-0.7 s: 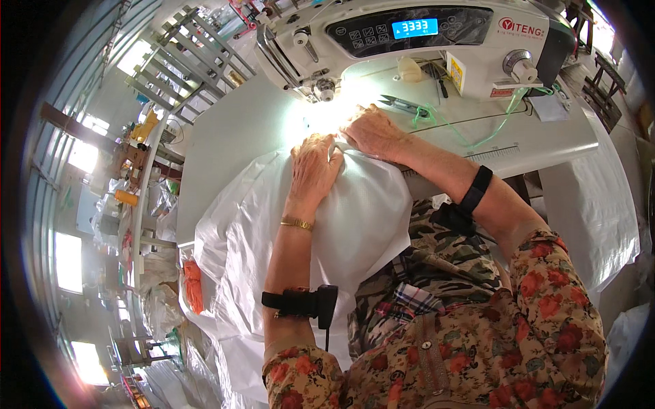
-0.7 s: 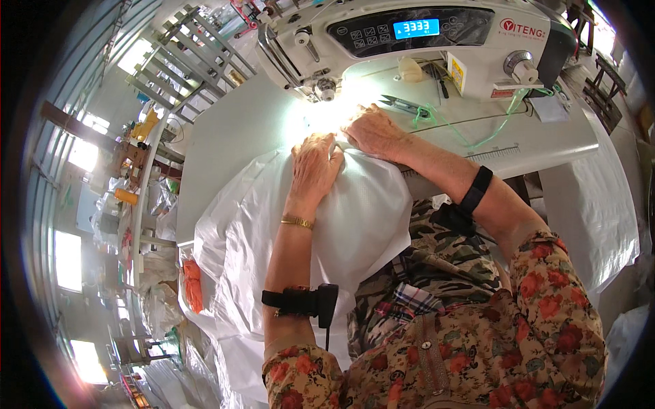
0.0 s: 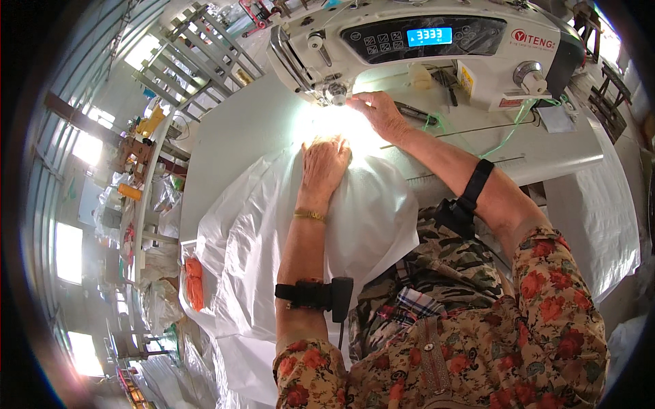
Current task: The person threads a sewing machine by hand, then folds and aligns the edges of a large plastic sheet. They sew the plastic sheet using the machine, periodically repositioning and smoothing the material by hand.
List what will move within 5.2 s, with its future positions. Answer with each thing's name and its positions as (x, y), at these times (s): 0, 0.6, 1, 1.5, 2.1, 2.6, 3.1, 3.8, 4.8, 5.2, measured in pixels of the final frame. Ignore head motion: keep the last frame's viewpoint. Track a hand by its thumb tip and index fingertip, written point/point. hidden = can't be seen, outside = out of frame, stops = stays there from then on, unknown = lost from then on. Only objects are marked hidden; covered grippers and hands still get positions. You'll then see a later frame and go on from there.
large white plastic sheet: (302, 245) (300, 246) (301, 246) (302, 259) (294, 261) (285, 270) (294, 276) (302, 281) (306, 275) (307, 270)
left hand: (347, 145)/(339, 136) (338, 147)/(336, 135) (340, 144)/(334, 130) (345, 329)/(307, 322) (345, 322)/(347, 317) (243, 349)/(241, 345) (290, 332)/(290, 326) (334, 320)/(331, 312) (339, 309)/(337, 311) (300, 308)/(294, 316)
right hand: (345, 104)/(349, 102) (345, 104)/(353, 98) (341, 106)/(351, 98) (427, 240)/(421, 225) (379, 275)/(366, 257) (375, 310)/(355, 293) (389, 304)/(386, 297) (392, 272)/(393, 254) (374, 317)/(371, 307) (349, 289)/(339, 275)

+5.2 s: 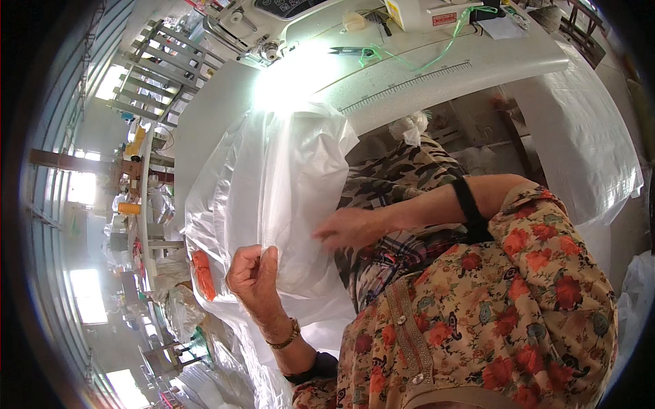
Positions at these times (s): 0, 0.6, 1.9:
large white plastic sheet: (271, 210) (276, 214) (278, 232)
left hand: (271, 248)/(267, 258) (256, 247)/(253, 255) (339, 237)/(342, 243)
right hand: (330, 233)/(320, 223) (360, 185)/(356, 180) (373, 282)/(360, 271)

